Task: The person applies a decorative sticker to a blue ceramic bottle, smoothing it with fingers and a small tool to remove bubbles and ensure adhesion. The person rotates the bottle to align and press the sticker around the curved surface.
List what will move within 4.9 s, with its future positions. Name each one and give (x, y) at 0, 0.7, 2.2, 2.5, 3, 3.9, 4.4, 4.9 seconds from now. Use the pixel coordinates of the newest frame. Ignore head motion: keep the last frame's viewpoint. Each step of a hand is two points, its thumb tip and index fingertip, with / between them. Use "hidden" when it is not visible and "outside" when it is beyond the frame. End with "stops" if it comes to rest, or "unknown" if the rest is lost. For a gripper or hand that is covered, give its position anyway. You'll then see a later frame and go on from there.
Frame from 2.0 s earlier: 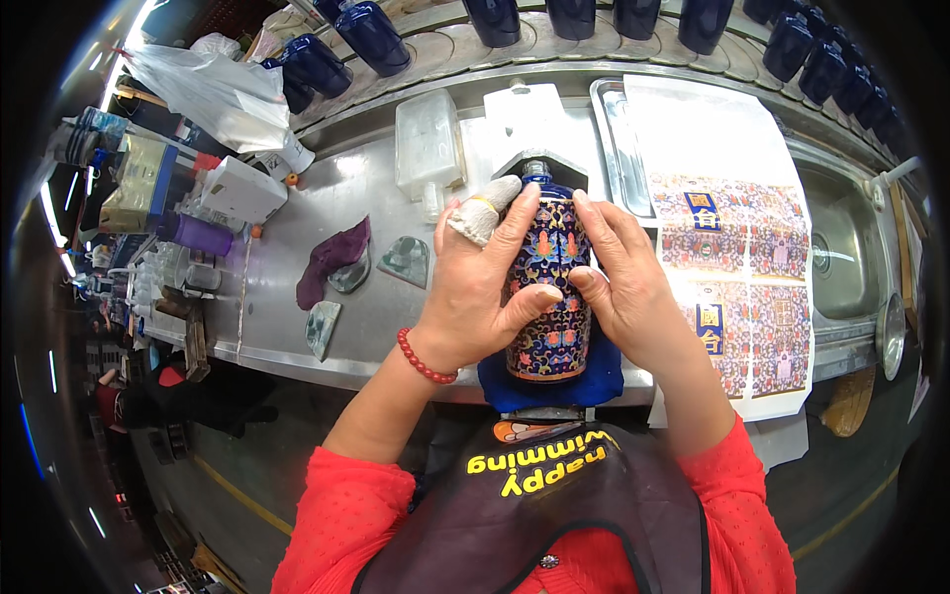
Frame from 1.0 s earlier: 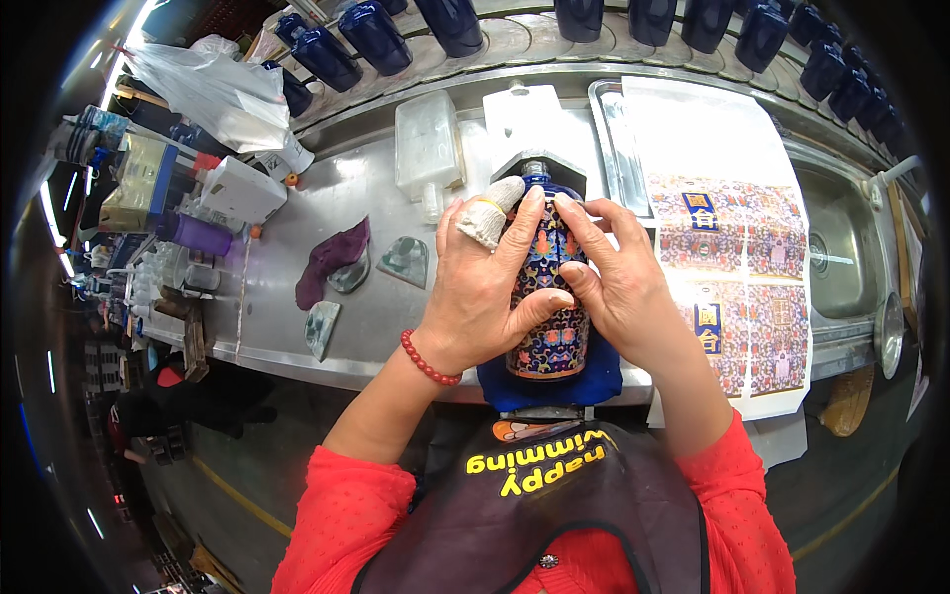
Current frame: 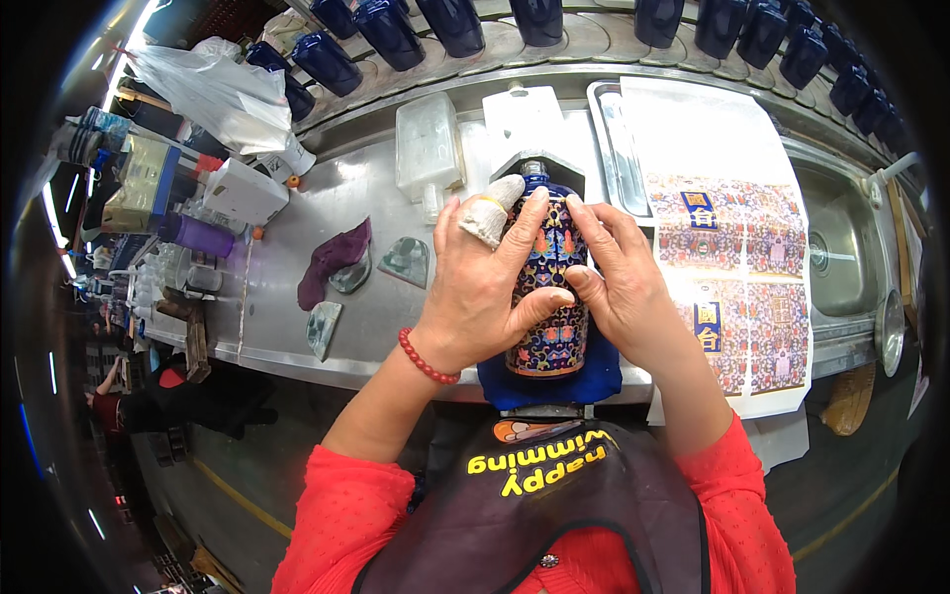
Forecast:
blue ceramic bottle with floral sticker: (545, 276) (549, 279) (540, 274) (543, 288) (528, 307) stops
left hand: (572, 308)/(540, 199) (596, 315)/(556, 187) (482, 165)/(513, 183) (503, 163)/(539, 198) (509, 215)/(520, 174) (518, 255)/(507, 176) (527, 253)/(509, 174) (510, 227)/(513, 173)
right hand: (564, 273)/(572, 204) (564, 276)/(573, 204) (561, 382)/(581, 285) (575, 374)/(596, 314) (580, 373)/(586, 320) (576, 366)/(575, 318) stops

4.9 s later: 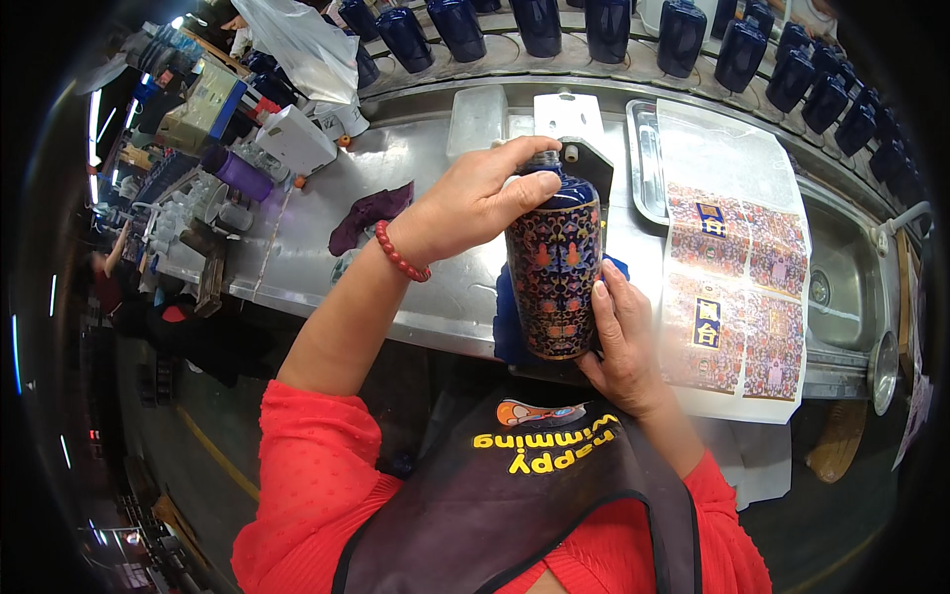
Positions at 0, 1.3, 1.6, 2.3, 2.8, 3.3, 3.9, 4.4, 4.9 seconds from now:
blue ceramic bottle with floral sticker: (554, 260) (556, 253) (556, 253) (556, 252) (560, 248) (570, 242) stops
left hand: (551, 181)/(557, 147) (558, 204)/(561, 148) (558, 197)/(562, 147) (547, 151)/(566, 144) (543, 155)/(545, 141) (555, 145)/(563, 140) (577, 232)/(576, 171) (577, 229)/(577, 173) (581, 251)/(574, 178)
right hand: (582, 338)/(594, 280) (575, 335)/(594, 271) (573, 335)/(594, 270) (574, 333)/(595, 268) (569, 338)/(597, 263) (574, 328)/(609, 256) stops

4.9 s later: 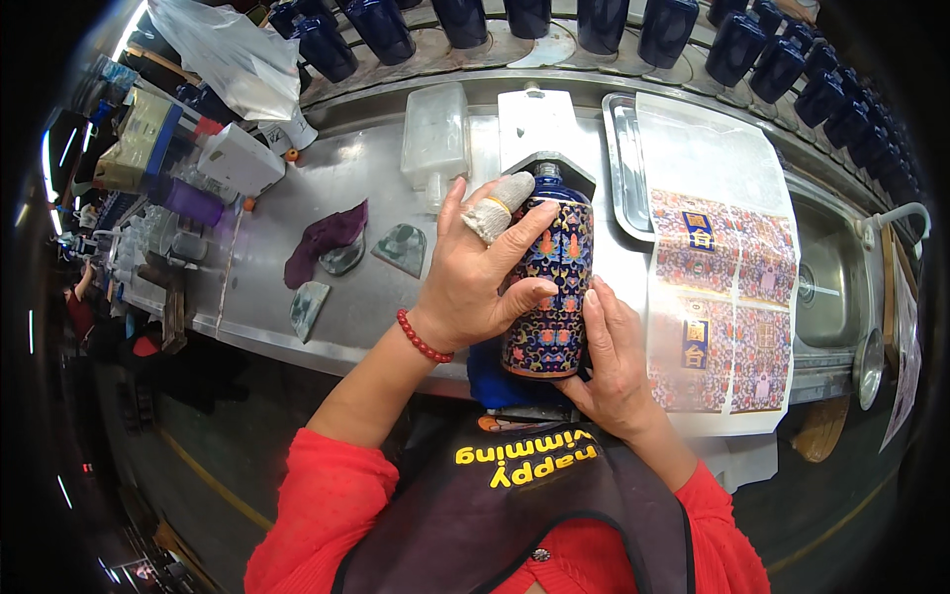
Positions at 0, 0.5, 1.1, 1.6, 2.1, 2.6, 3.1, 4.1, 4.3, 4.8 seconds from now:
left hand: (562, 296)/(552, 206) (573, 306)/(555, 202) (556, 396)/(542, 287) (549, 416)/(547, 334) unknown
right hand: (552, 366)/(588, 293) (553, 365)/(588, 292) (586, 336)/(602, 264) (564, 385)/(564, 330) (567, 389)/(561, 343) (564, 396)/(565, 340) (563, 398)/(558, 352) (591, 351)/(600, 287) (571, 330)/(582, 261) (566, 322)/(572, 250)

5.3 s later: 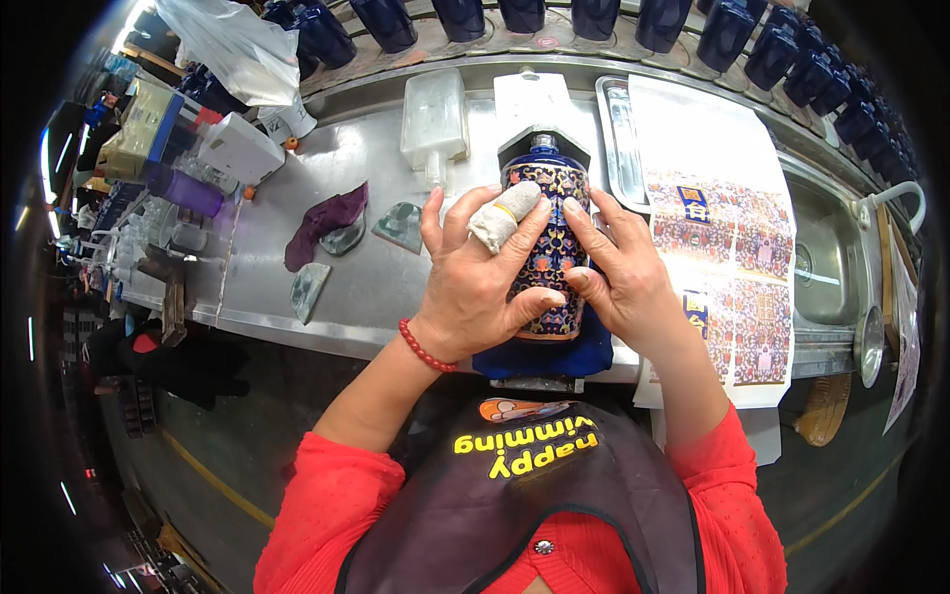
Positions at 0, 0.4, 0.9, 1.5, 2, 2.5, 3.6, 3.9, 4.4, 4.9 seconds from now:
small black scraper with pale edge: hidden hidden hidden hidden hidden hidden hidden hidden (647, 267) (601, 297)
left hand: (567, 304)/(542, 207) (565, 299)/(544, 208) (562, 309)/(545, 217) (558, 332)/(545, 237) (556, 347)/(545, 257) (556, 331)/(544, 240) (558, 368)/(544, 278) (554, 365)/(536, 272) (550, 348)/(534, 281) (546, 330)/(529, 284)
right hand: (564, 274)/(568, 207) (566, 268)/(567, 205) (563, 276)/(566, 208) (563, 292)/(567, 222) (566, 306)/(564, 243) (563, 307)/(572, 235) (560, 337)/(562, 270) (561, 328)/(566, 260) (622, 268)/(628, 231) (596, 275)/(604, 261)

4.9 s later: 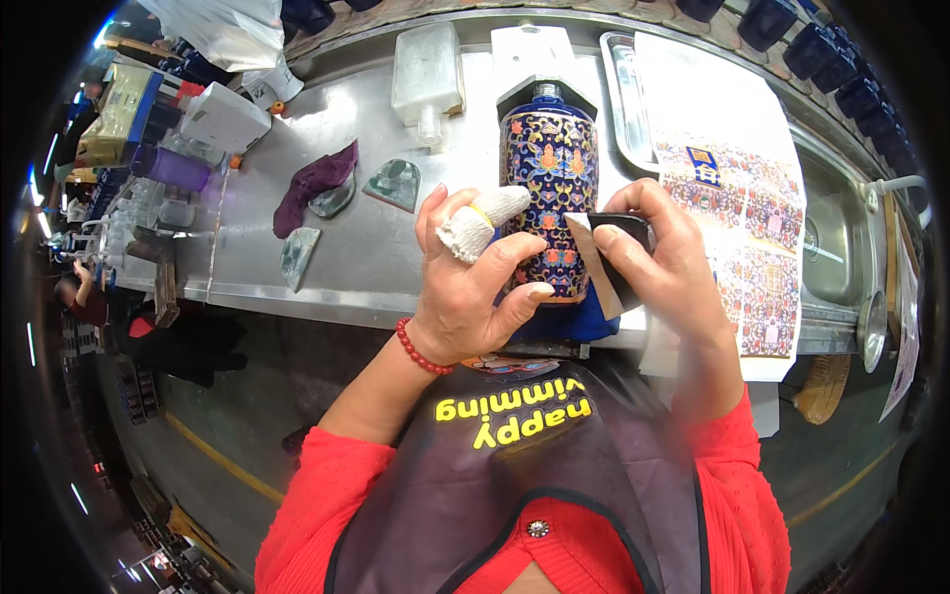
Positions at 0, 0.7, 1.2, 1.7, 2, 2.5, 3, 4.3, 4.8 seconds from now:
small black scraper with pale edge: (610, 258) (615, 256) (623, 264) (623, 265) (619, 264) (620, 262) (626, 254) (641, 249) (621, 246)
left hand: (551, 293)/(532, 243) (526, 242)/(531, 219) (517, 232)/(561, 226) (524, 236)/(557, 234) (526, 238)/(568, 232) (521, 242)/(563, 230) (523, 249)/(570, 231) (515, 248)/(566, 231) (533, 247)/(576, 226)
right hand: (605, 235)/(613, 220) (608, 233)/(616, 220) (619, 245)/(625, 231) (619, 248)/(624, 234) (614, 248)/(620, 234) (614, 246)/(620, 235) (620, 252)/(630, 227) (627, 242)/(642, 215) (612, 258)/(622, 226)

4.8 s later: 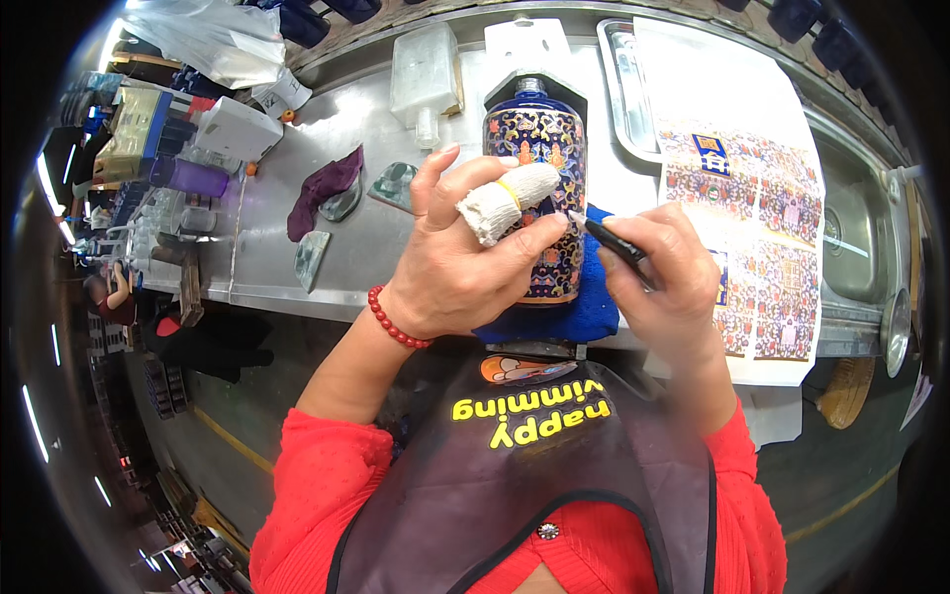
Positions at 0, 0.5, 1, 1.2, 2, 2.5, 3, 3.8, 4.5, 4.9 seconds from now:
small black scraper with pale edge: (612, 244) (602, 249) (621, 254) (612, 260) (594, 255) (596, 255) (593, 212) (607, 223) (607, 249) (602, 271)
left hand: (522, 247)/(562, 224) (523, 246)/(558, 221) (517, 246)/(545, 221) (501, 241)/(525, 208) (506, 244)/(501, 179) (509, 248)/(506, 194) (551, 295)/(531, 201) (550, 296)/(527, 195) (546, 318)/(524, 215) (542, 342)/(525, 242)
right hand: (605, 256)/(609, 222) (599, 270)/(598, 232) (617, 242)/(622, 219) (612, 239)/(610, 219) (591, 238)/(596, 215) (593, 238)/(597, 215) (593, 249)/(552, 190) (596, 253)/(560, 190) (600, 278)/(560, 213) (602, 295)/(558, 242)

